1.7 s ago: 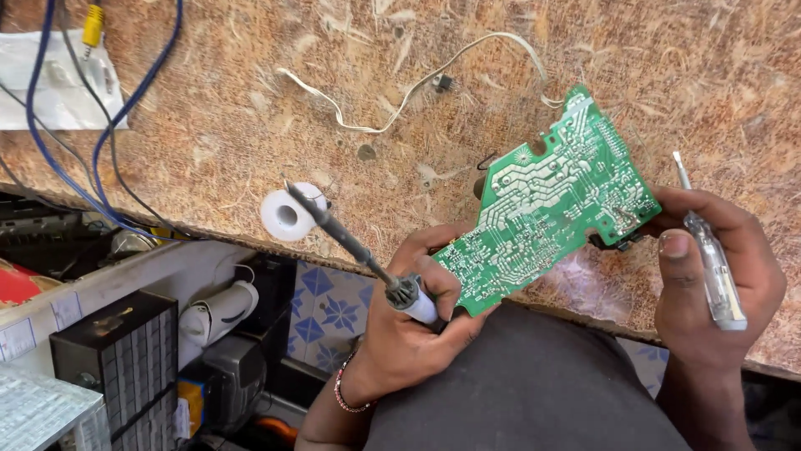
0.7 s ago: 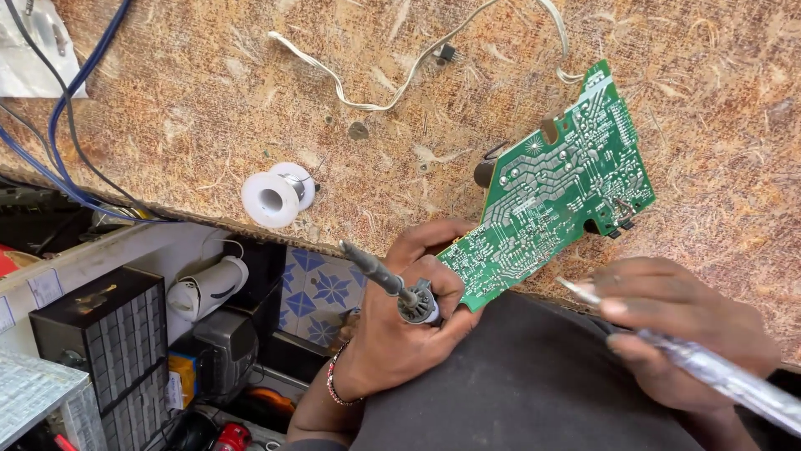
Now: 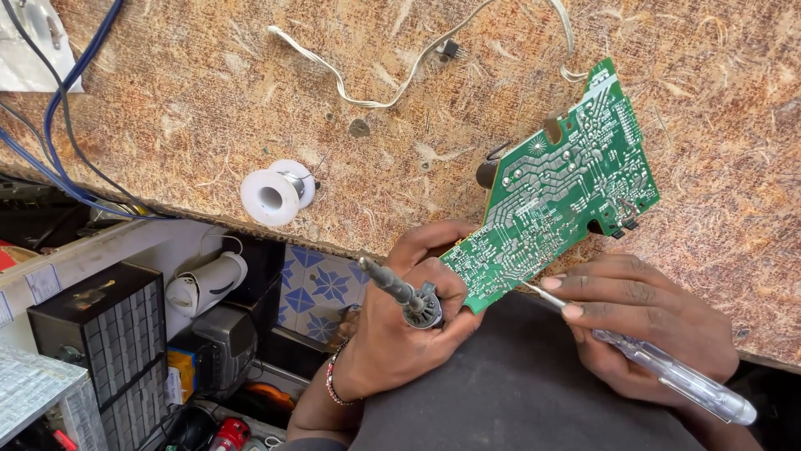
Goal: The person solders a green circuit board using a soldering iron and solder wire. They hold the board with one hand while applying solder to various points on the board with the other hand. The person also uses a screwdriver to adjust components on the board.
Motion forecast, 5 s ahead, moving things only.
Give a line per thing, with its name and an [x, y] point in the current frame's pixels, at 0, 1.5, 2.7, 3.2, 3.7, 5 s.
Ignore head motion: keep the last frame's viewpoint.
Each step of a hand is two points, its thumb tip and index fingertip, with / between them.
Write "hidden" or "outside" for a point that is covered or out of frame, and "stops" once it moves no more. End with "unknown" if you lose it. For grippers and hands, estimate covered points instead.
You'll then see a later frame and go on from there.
soldering iron: [414, 302] [349, 233] [349, 236] [345, 233] stops
clear-handled screwdriver: [645, 356] [621, 364] [616, 356] [614, 356] [617, 355] [624, 354]
left hand: [474, 302]/[443, 315] [475, 287]/[414, 286] [472, 285]/[414, 283] [470, 286]/[411, 282] stops
right hand: [575, 329]/[565, 308] [543, 317]/[551, 294] [537, 310]/[543, 290] [532, 309]/[540, 294] [533, 305]/[545, 294] [538, 301]/[547, 291]

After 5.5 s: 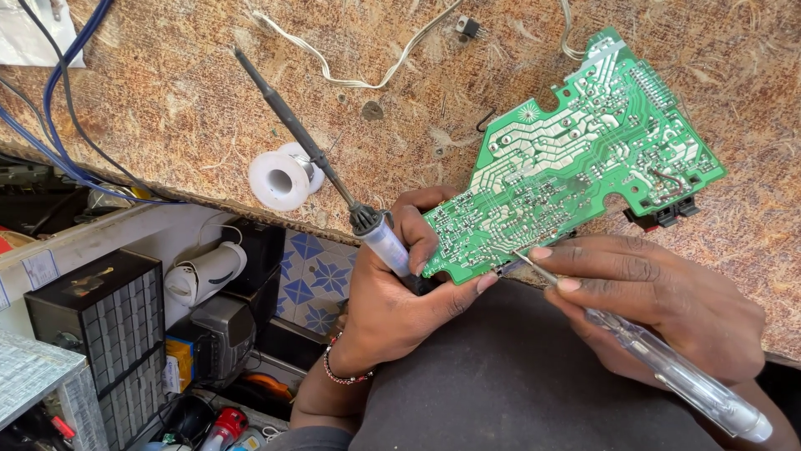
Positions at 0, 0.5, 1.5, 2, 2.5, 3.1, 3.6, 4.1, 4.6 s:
green circuit board: [574, 159] [573, 159] [572, 159] [570, 161] [561, 163] [558, 160] [556, 162] [558, 161] [547, 126]
soldering iron: [358, 210] [359, 211] [357, 211] [360, 212] [401, 256] [400, 256] [398, 256] [396, 250] [378, 221]
clear-handled screwdriver: [641, 343] [640, 342] [636, 344] [673, 342] [682, 322] [678, 321] [677, 321] [723, 287] [715, 123]
left hand: [485, 275]/[420, 266] [483, 274]/[418, 268] [483, 273]/[418, 269] [482, 276]/[419, 273] [495, 273]/[440, 290] [495, 275]/[439, 290] [497, 276]/[441, 291] [491, 272]/[438, 287] [474, 248]/[427, 256]
right hand: [555, 290]/[549, 283] [546, 295]/[550, 280] [544, 296]/[553, 282] [581, 312]/[572, 276] [590, 285]/[589, 277] [587, 285]/[589, 280] [581, 281]/[586, 283] [668, 262]/[643, 268] [709, 150]/[749, 121]

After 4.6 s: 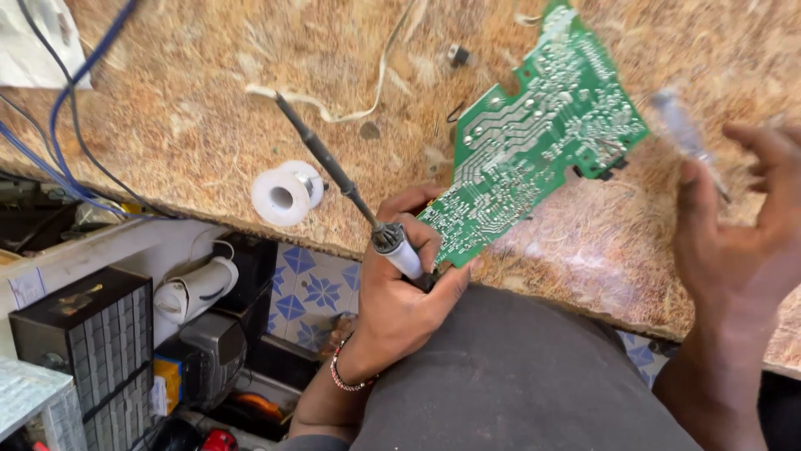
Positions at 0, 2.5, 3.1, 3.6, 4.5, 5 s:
green circuit board: [536, 140] [526, 101] stops
soldering iron: [379, 229] [628, 153] [699, 155] [591, 201] [658, 228] [678, 234]
white solder wire spool: [285, 194] [285, 194] [288, 187] [409, 241] [446, 282] [456, 308]
left hand: [470, 255]/[425, 262] [411, 225]/[426, 206] [323, 178]/[273, 159] [462, 245]/[458, 216] [520, 260]/[499, 249] [540, 272]/[525, 257]
right hand: [683, 163]/[718, 136] [581, 276]/[648, 221] [702, 292]/[720, 206] [541, 306]/[552, 292] [580, 320]/[600, 334] [604, 348]/[615, 336]

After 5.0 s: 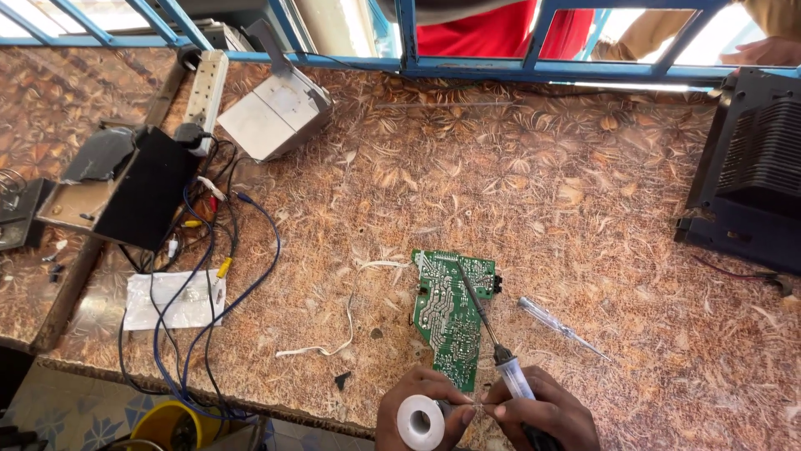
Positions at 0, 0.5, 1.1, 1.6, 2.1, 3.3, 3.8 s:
soldering iron: [499, 351] [593, 374] [579, 398] [568, 394] [567, 396] [598, 372] [588, 346]
white solder wire spool: [421, 422] [405, 405] [433, 391] [439, 386] [438, 383] [383, 372] [393, 396]
left hand: [474, 403]/[467, 398] [439, 383]/[432, 372] [462, 373]/[454, 362] [462, 371]/[454, 362] [460, 367]/[453, 359] [414, 358]/[397, 350] [437, 385]/[428, 379]
right hand: [493, 422]/[493, 410] [661, 434]/[629, 387] [623, 411]/[630, 396] [609, 409]/[618, 395] [609, 410]/[617, 398] [649, 397]/[628, 373] [612, 402]/[598, 384]

